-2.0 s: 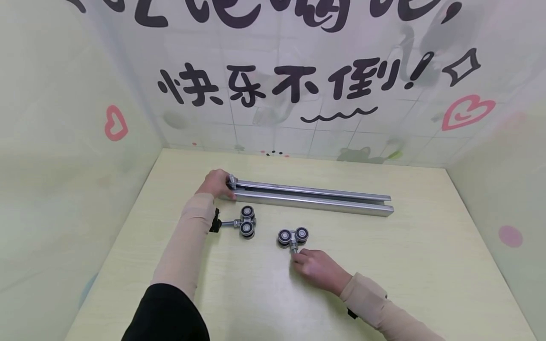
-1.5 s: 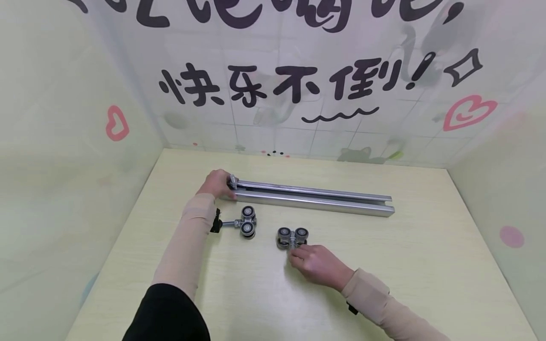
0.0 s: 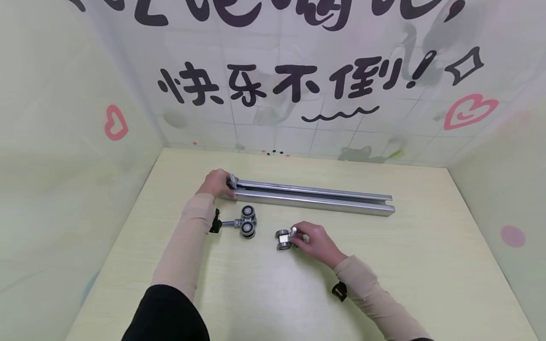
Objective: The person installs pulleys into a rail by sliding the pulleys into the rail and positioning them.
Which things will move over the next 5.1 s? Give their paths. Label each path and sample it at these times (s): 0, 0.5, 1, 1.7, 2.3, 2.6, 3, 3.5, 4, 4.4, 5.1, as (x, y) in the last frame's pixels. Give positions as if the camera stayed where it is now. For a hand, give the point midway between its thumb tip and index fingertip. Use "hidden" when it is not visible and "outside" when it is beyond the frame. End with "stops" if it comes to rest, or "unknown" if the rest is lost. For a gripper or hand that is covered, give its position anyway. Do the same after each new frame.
four-wheel metal pulley with bolt: (288, 239) (288, 238) (287, 238) (297, 237) (319, 233) (336, 230) (352, 227) (369, 225) (383, 225) (392, 225) (403, 224)
right hand: (283, 236) (282, 236) (282, 235) (293, 232) (315, 229) (332, 227) (349, 224) (367, 222) (382, 222) (391, 222) (403, 219)

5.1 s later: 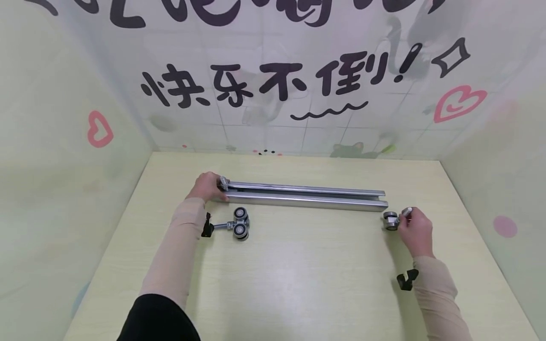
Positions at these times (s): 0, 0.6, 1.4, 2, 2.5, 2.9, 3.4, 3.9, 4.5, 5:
four-wheel metal pulley with bolt: (396, 220) (400, 210) (395, 201) (392, 199) (390, 197) (390, 197) (388, 197) (380, 196) (364, 195) (360, 194)
right hand: (395, 215) (400, 206) (394, 197) (387, 197) (384, 197) (382, 197) (380, 194) (371, 193) (355, 191) (353, 196)

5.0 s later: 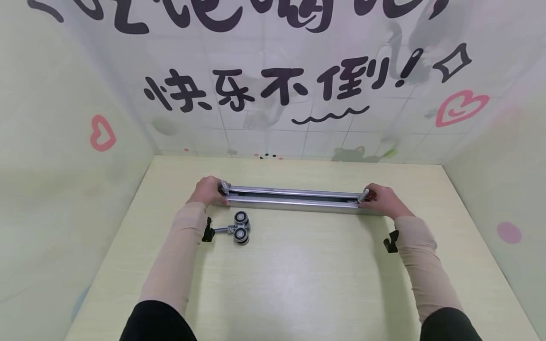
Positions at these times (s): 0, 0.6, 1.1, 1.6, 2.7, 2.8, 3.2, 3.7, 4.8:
left hand: (221, 196) (221, 197) (222, 195) (231, 184) (348, 185) (356, 186) (365, 194) (362, 194) (349, 193)

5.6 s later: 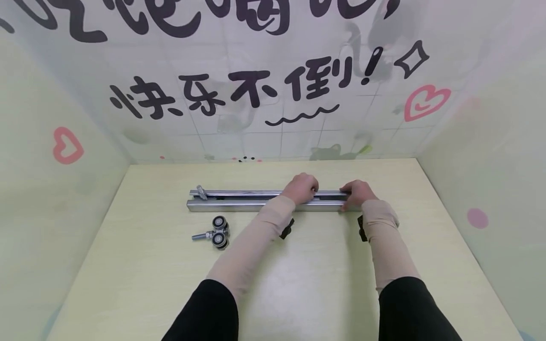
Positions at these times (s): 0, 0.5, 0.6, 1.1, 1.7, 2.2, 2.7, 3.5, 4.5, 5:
four-wheel metal pulley with bolt: (311, 196) (301, 196) (299, 196) (290, 196) (281, 196) (279, 197) (279, 196) (280, 196) (278, 196) (269, 196)
left hand: (306, 191) (296, 191) (293, 191) (285, 191) (275, 192) (273, 192) (273, 191) (272, 192) (270, 191) (262, 191)

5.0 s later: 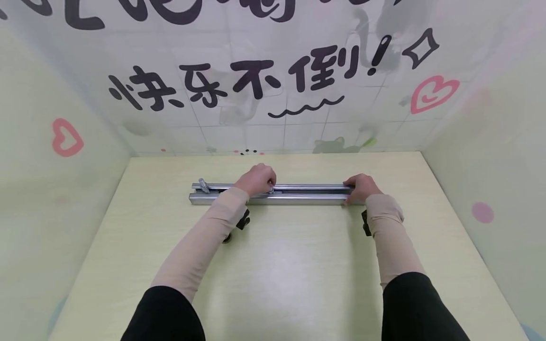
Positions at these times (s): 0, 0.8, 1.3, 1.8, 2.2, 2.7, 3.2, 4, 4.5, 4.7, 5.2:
left hand: (265, 186) (244, 178) (190, 175) (198, 189) (199, 194) stops
right hand: (337, 193) (336, 194) (336, 194) (336, 194) (337, 194) (335, 194) (333, 190) (270, 184) (220, 207) (209, 213) (198, 228)

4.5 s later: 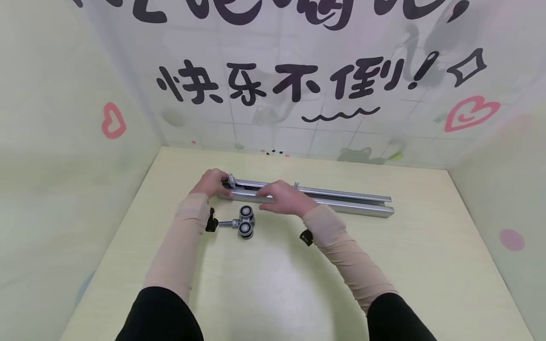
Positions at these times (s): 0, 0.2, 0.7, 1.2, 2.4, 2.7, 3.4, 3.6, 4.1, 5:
four-wheel metal pulley with bolt: (244, 223) (244, 223) (244, 223) (244, 221) (246, 220) (250, 218) (255, 218) (255, 218) (258, 220) (274, 226)
right hand: (250, 203) (239, 208) (226, 222) (222, 222) (226, 223) (231, 220) (253, 214) (252, 214) (251, 211) (269, 217)

